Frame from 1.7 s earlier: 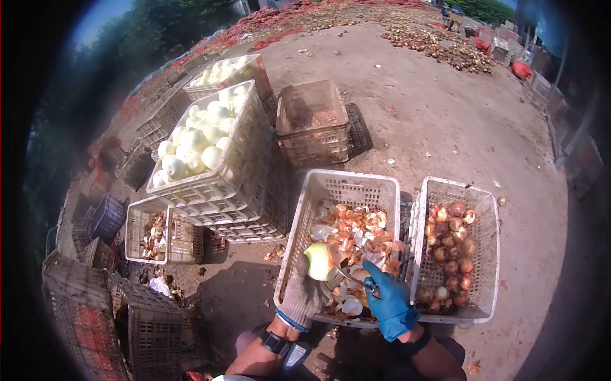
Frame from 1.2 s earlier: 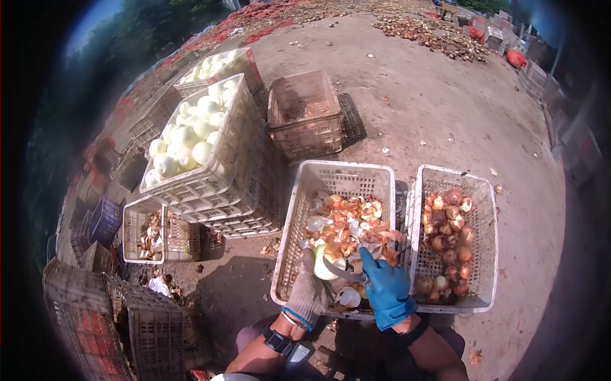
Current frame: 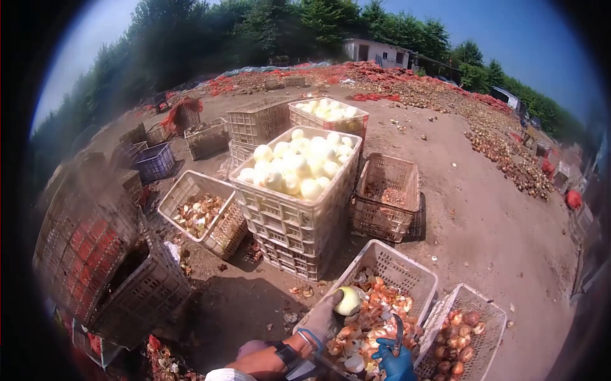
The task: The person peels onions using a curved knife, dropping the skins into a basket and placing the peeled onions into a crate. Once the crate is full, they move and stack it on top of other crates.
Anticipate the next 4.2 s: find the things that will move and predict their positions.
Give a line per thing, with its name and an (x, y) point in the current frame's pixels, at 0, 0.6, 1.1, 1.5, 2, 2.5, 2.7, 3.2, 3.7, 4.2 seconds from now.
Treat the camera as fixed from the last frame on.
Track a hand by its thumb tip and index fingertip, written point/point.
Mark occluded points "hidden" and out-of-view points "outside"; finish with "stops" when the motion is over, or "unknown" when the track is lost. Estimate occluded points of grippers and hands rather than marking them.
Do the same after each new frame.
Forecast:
curved knife: (398, 338) (383, 322) (389, 318) (396, 329) (501, 379) outside outside outside (483, 376) (417, 360)
pale green peeled onion: (347, 301) (257, 164) (274, 160) hidden hidden hidden hidden hidden hidden hidden
brown-skinned onion: (421, 374) (421, 374) (421, 374) (421, 374) (421, 374) hidden hidden hidden (481, 353) (429, 351)
left hand: (340, 291)/(348, 291) (265, 168)/(247, 156) (281, 157)/(271, 146) (311, 198)/(308, 187) (455, 351)/(454, 347) (414, 370)/(410, 367) (409, 370)/(404, 367) (416, 369)/(410, 364) (469, 348)/(470, 348) (418, 360)/(419, 341)
right hand: (398, 346)/(401, 333) (378, 323)/(382, 315) (370, 317)/(371, 314) (384, 340)/(382, 334) (488, 373)/(487, 369) (494, 380)/(493, 377) outside/(492, 378) outside/(489, 377) (470, 376)/(472, 370) (423, 370)/(433, 352)

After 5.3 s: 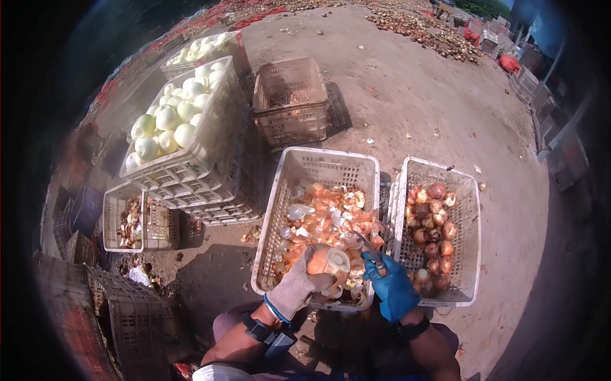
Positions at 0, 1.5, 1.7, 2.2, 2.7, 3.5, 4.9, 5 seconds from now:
curved knife: (372, 252) (372, 250) hidden hidden hidden (534, 235) hidden hidden
left hand: (327, 282)/(331, 252) (325, 260)/(327, 261) (323, 262)/(326, 260) (264, 250)/(267, 248) (138, 299)/(142, 302) (114, 350)/(120, 351) (98, 143)/(100, 141) (105, 136)/(106, 131)
right hand: (366, 268)/(365, 254) (358, 263)/(361, 261) (357, 267)/(354, 268) (393, 254)/(393, 250) (528, 249)/(518, 240) (511, 279)/(506, 277) (214, 107)/(221, 125) (206, 91)/(214, 107)

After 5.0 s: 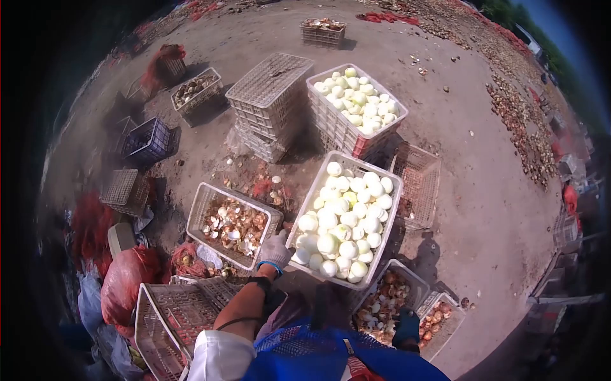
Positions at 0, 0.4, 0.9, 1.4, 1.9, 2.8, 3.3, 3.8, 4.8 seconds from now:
left hand: (293, 250)/(286, 232) (306, 231)/(310, 214) (323, 202)/(320, 178) (347, 177)/(352, 169) (365, 185)/(367, 171) (328, 188)/(327, 171) (340, 212)/(330, 199) (328, 208)/(322, 184) (327, 201)/(326, 186)
right hand: (403, 309)/(399, 310) (393, 283)/(391, 286) (383, 267)/(382, 269) (391, 293)/(387, 291) (391, 297)/(386, 297) (385, 297)/(383, 299) (387, 297)/(384, 299) (382, 296)/(380, 297) (388, 296)/(385, 295)

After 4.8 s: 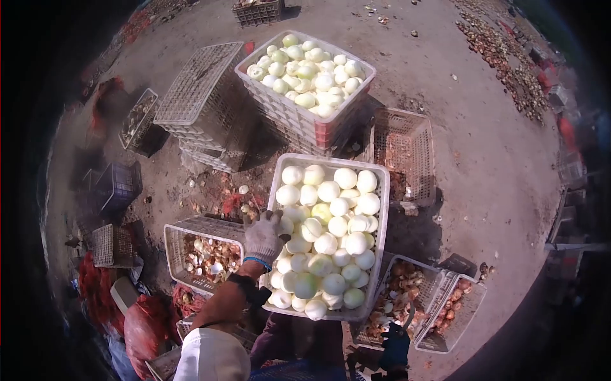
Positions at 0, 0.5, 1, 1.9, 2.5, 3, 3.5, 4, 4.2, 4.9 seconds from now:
large greenish peeled onion: (305, 285) (305, 285) (305, 285) (305, 285) (305, 285) (307, 285) (310, 286) (319, 265) stops
left hand: (288, 235)/(281, 214) (309, 241)/(315, 219) (337, 196)/(324, 163) (353, 164)/(342, 141) (377, 212)/(375, 184) (377, 217)/(377, 193) (318, 303)/(303, 264) (312, 248)/(297, 211) (322, 211)/(297, 180) (335, 217)/(332, 193)
right hand: (393, 327)/(390, 324) (385, 338)/(385, 333) (376, 344)/(383, 336) (372, 339)/(376, 333) (391, 328)/(386, 332) (399, 338)/(394, 336) (385, 336)/(386, 336) (383, 334)/(383, 332) (386, 332)/(383, 331) (393, 334)/(391, 334)

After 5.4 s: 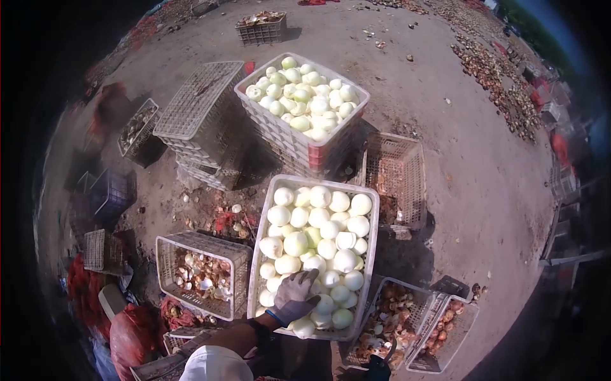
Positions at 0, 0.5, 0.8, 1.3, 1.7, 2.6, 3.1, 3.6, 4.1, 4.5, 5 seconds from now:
curved knife: (391, 351) (387, 350) (383, 348) (379, 348) (382, 350) (396, 353) (397, 353) (393, 350) (388, 344) (388, 344) (386, 351)
large greenish peeled onion: (300, 281) (290, 277) (285, 274) (289, 211) (336, 203) (325, 198) (320, 196) stops
left hand: (320, 296)/(317, 267) (309, 299)/(313, 270) (287, 287)/(270, 254) (294, 227)/(266, 186) (340, 222)/(327, 180) (368, 199)/(358, 174) (355, 269)/(361, 251) (324, 233)/(319, 196) (321, 184)/(305, 157) (321, 190)/(312, 167) (328, 316)/(328, 283)
right hand: (350, 373)/(354, 368) (368, 358)/(368, 356) (365, 358)/(365, 355) (363, 355)/(361, 355) (368, 357)/(363, 357) (382, 359)/(376, 359) (366, 374)/(365, 370) (360, 369)/(361, 363) (360, 359)/(364, 351) (372, 349)/(367, 351) (370, 352)/(366, 352)

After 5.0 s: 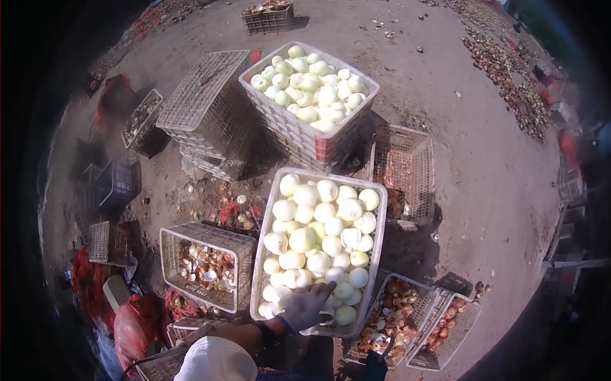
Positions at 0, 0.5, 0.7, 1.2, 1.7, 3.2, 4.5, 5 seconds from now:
white peeled onion: (319, 263) (308, 233) (298, 175) (320, 106) stops
left hand: (331, 315)/(333, 281) (307, 230)/(299, 217) (296, 168)/(297, 164) (291, 107)/(295, 117) (250, 199)/(249, 193) (302, 284)/(289, 262) (332, 321)/(328, 292) (374, 250)/(365, 224)
right hand: (371, 349)/(367, 349) (366, 324)/(363, 324) (364, 319)/(362, 319) (364, 312)/(361, 313) (365, 332)/(364, 331) (368, 359)/(366, 356) outside outside

